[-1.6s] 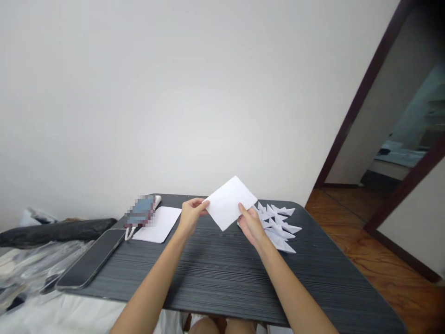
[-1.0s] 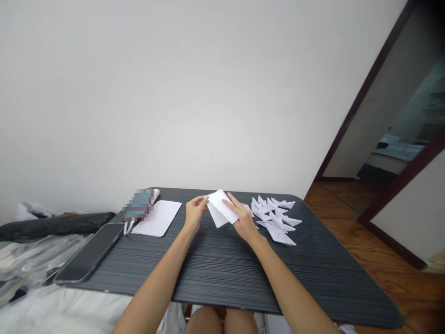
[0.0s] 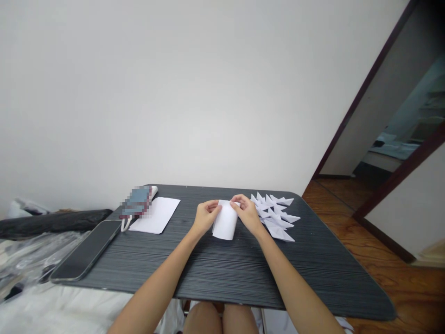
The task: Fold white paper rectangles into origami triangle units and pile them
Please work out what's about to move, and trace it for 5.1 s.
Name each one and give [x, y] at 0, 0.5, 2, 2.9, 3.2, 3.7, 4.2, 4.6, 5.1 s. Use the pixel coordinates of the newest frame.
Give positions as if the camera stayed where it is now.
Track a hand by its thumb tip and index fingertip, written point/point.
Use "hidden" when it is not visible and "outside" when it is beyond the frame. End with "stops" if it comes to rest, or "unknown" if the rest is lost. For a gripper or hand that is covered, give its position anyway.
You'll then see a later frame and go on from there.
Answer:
white paper sheet: [225, 220] [224, 221] [222, 214] [218, 209] [224, 205] [228, 212] [228, 206] [225, 209] [224, 214]
left hand: [223, 207]/[224, 203] [222, 207]/[223, 203] [215, 202]/[215, 198] [207, 198]/[207, 194] [218, 204]/[219, 203] [217, 209]/[222, 208] [224, 210]/[225, 203] stops
right hand: [232, 203]/[231, 201] [231, 204]/[232, 205] [227, 208]/[227, 213] [228, 211]/[225, 215] [231, 206]/[229, 208] [238, 205]/[236, 205] [234, 204]/[234, 191] [228, 212]/[226, 196] [228, 210]/[230, 214]

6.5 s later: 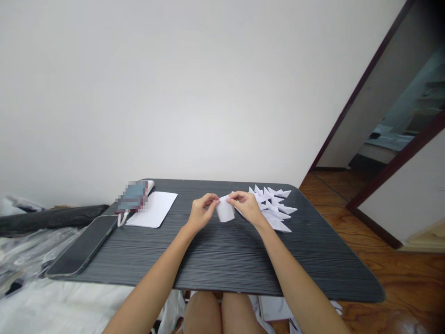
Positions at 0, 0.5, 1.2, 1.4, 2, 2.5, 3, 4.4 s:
white paper sheet: [225, 209] [231, 211] [227, 212] [223, 210] [222, 218] [229, 214] [223, 207] [224, 207]
left hand: [218, 202]/[219, 202] [221, 206]/[222, 205] [222, 203]/[221, 198] [220, 200]/[222, 205] [222, 203]/[217, 215] [225, 208]/[221, 218] [219, 201]/[219, 197] [217, 200]/[218, 202]
right hand: [228, 201]/[228, 200] [229, 201]/[232, 201] [228, 199]/[229, 201] [226, 198]/[228, 201] [222, 202]/[222, 208] [229, 196]/[231, 205] [226, 200]/[222, 195] [226, 205]/[216, 201]

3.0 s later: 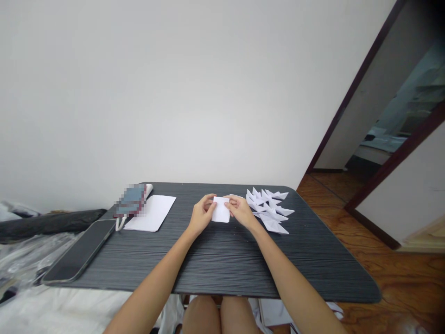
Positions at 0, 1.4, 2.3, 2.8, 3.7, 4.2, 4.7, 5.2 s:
white paper sheet: [221, 210] [222, 210] [222, 210] [222, 211] [220, 208] [221, 200] [224, 199] [227, 200]
right hand: [225, 203]/[221, 199] [224, 208]/[215, 204] [225, 211]/[214, 208] [221, 210]/[217, 204] [223, 205]/[222, 211] [228, 203]/[219, 199] [223, 207]/[223, 207] [226, 203]/[230, 208]

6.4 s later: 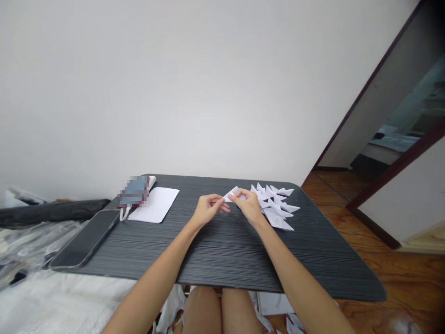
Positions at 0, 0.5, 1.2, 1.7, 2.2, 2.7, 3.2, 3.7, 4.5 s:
white paper sheet: [232, 195] [232, 195] [226, 193] [225, 195] [225, 194] [222, 190] [215, 211] stops
left hand: [226, 200]/[227, 200] [225, 199]/[225, 203] [219, 194]/[220, 191] [224, 204]/[224, 189] [221, 202]/[226, 191] [214, 192]/[218, 189] [209, 218]/[213, 214] [215, 216]/[216, 216] [208, 208]/[206, 211]
right hand: [230, 195]/[235, 200] [230, 199]/[232, 187] [234, 195]/[230, 186] [230, 194]/[224, 192] [225, 198]/[220, 198] [233, 193]/[227, 190] [222, 218]/[214, 213] [219, 218]/[213, 213] [221, 207]/[221, 210]

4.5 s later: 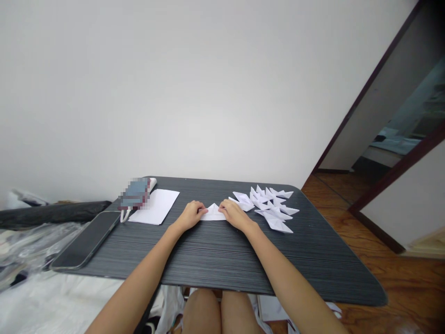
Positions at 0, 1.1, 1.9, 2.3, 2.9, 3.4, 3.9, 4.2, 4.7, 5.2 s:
left hand: [207, 210]/[206, 213] [212, 205]/[214, 200] [213, 214]/[210, 209] [205, 213]/[208, 209] [210, 212]/[209, 213] [209, 213]/[208, 216] [207, 215]/[205, 216] [209, 214]/[209, 216] [211, 215]/[210, 220] [210, 214]/[209, 215]
right hand: [220, 209]/[220, 212] [227, 212]/[218, 206] [217, 213]/[218, 206] [228, 216]/[218, 206] [225, 210]/[222, 211] [222, 210]/[219, 211] [223, 213]/[222, 212] stops

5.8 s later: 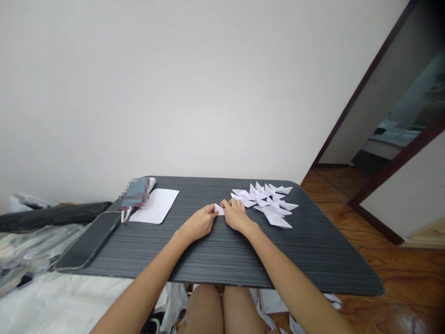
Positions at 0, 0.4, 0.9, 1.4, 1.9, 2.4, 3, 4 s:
white paper sheet: [219, 210] [210, 210] [209, 212] [215, 199] [224, 197] [222, 196] [221, 199] [220, 191]
left hand: [214, 217]/[220, 218] [201, 215]/[205, 217] [195, 219]/[199, 215] [202, 192]/[209, 193] [214, 204]/[218, 202] [213, 201]/[215, 201] [211, 202]/[213, 202] [210, 195]/[210, 195]
right hand: [226, 211]/[223, 208] [225, 207]/[221, 206] [215, 213]/[216, 207] [222, 202]/[221, 200] [227, 198]/[224, 196] [234, 192]/[229, 196] [231, 204]/[229, 206] [230, 192]/[228, 193]

